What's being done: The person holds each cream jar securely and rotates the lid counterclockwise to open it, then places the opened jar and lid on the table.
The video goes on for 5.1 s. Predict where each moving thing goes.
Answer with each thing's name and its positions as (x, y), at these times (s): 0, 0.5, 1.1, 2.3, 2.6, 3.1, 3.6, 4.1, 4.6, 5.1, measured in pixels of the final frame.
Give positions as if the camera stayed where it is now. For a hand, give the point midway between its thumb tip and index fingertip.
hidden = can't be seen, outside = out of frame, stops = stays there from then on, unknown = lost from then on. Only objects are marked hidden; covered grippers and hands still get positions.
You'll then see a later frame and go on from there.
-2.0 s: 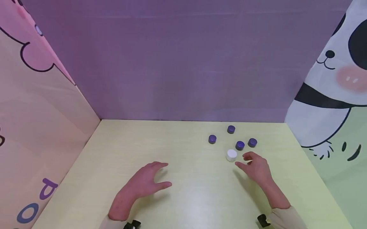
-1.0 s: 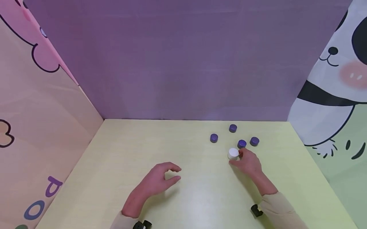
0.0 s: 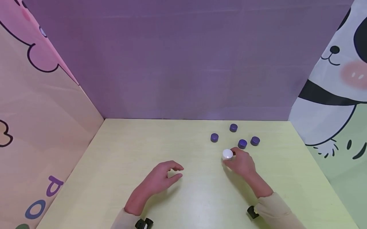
white cream jar base: (228, 156) (218, 159) (210, 161) (201, 164) (199, 165) (196, 166) (195, 168) stops
white jar lid: (227, 153) (217, 156) (208, 159) (197, 162) (194, 163) (192, 165) (191, 168) stops
left hand: (177, 171) (179, 169) (185, 163) (184, 162) (185, 163) (186, 165) (186, 168) stops
right hand: (221, 156) (212, 159) (203, 161) (193, 164) (190, 165) (189, 166) (188, 168) (189, 170) (188, 169) (185, 170)

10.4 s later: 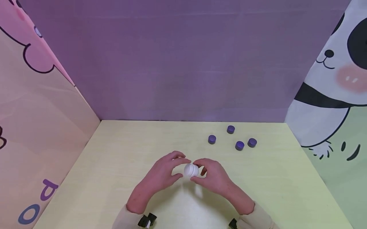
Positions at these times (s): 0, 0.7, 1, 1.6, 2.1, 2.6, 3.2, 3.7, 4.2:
white cream jar base: (195, 170) (196, 173) (196, 172) (196, 173) (195, 172) (196, 172) (197, 173) (197, 176) (197, 178)
white jar lid: (189, 170) (189, 172) (190, 172) (190, 170) (187, 170) (180, 168) (171, 167) (170, 167) (163, 163)
left hand: (181, 168) (182, 170) (183, 171) (186, 169) (184, 170) (178, 167) (168, 167) (167, 167) (161, 164)
right hand: (187, 171) (187, 173) (188, 173) (187, 173) (187, 173) (191, 172) (190, 172) (189, 175) (189, 178)

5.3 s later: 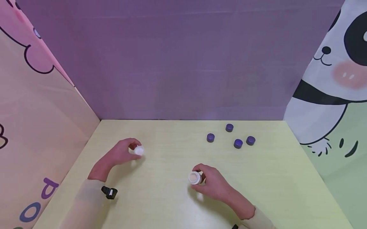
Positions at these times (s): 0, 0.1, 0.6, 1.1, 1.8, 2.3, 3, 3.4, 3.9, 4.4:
white cream jar base: (195, 178) (195, 178) (194, 178) (195, 179) (195, 178) (196, 179) (202, 173) (210, 169) (225, 162) (240, 158)
white jar lid: (139, 151) (138, 149) (135, 144) (131, 143) (128, 145) stops
left hand: (138, 151) (136, 149) (133, 145) (129, 144) (127, 145) (126, 144) (131, 147) (140, 161) (150, 180) (152, 187)
right hand: (188, 179) (187, 179) (187, 179) (188, 180) (188, 180) (189, 179) (195, 174) (203, 170) (217, 163) (231, 157)

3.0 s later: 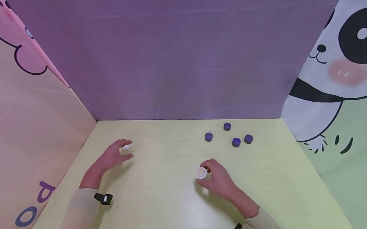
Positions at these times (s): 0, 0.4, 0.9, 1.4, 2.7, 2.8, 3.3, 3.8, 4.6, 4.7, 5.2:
white cream jar base: (201, 173) (209, 169) (223, 161) (238, 157) (260, 146) (260, 146) (258, 146) (256, 148) stops
left hand: (129, 148) (138, 162) (149, 180) (151, 188) (151, 191) (151, 190) (151, 190) (151, 191) (151, 190) (151, 191) (154, 185)
right hand: (193, 174) (202, 169) (216, 162) (230, 156) (250, 146) (251, 145) (249, 147) (248, 149) (250, 142) (248, 141) (228, 137)

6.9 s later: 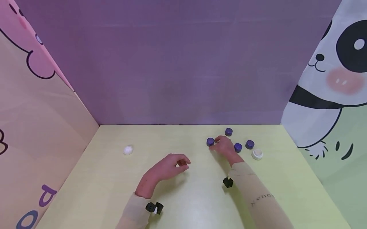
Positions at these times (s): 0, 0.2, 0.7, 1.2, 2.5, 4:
purple cream jar: (210, 142) (210, 142) (210, 141) (212, 141) (201, 159) (192, 174)
left hand: (183, 164) (182, 164) (181, 165) (179, 164) (184, 162) (186, 174)
right hand: (206, 144) (205, 143) (204, 142) (205, 142) (195, 160) (187, 175)

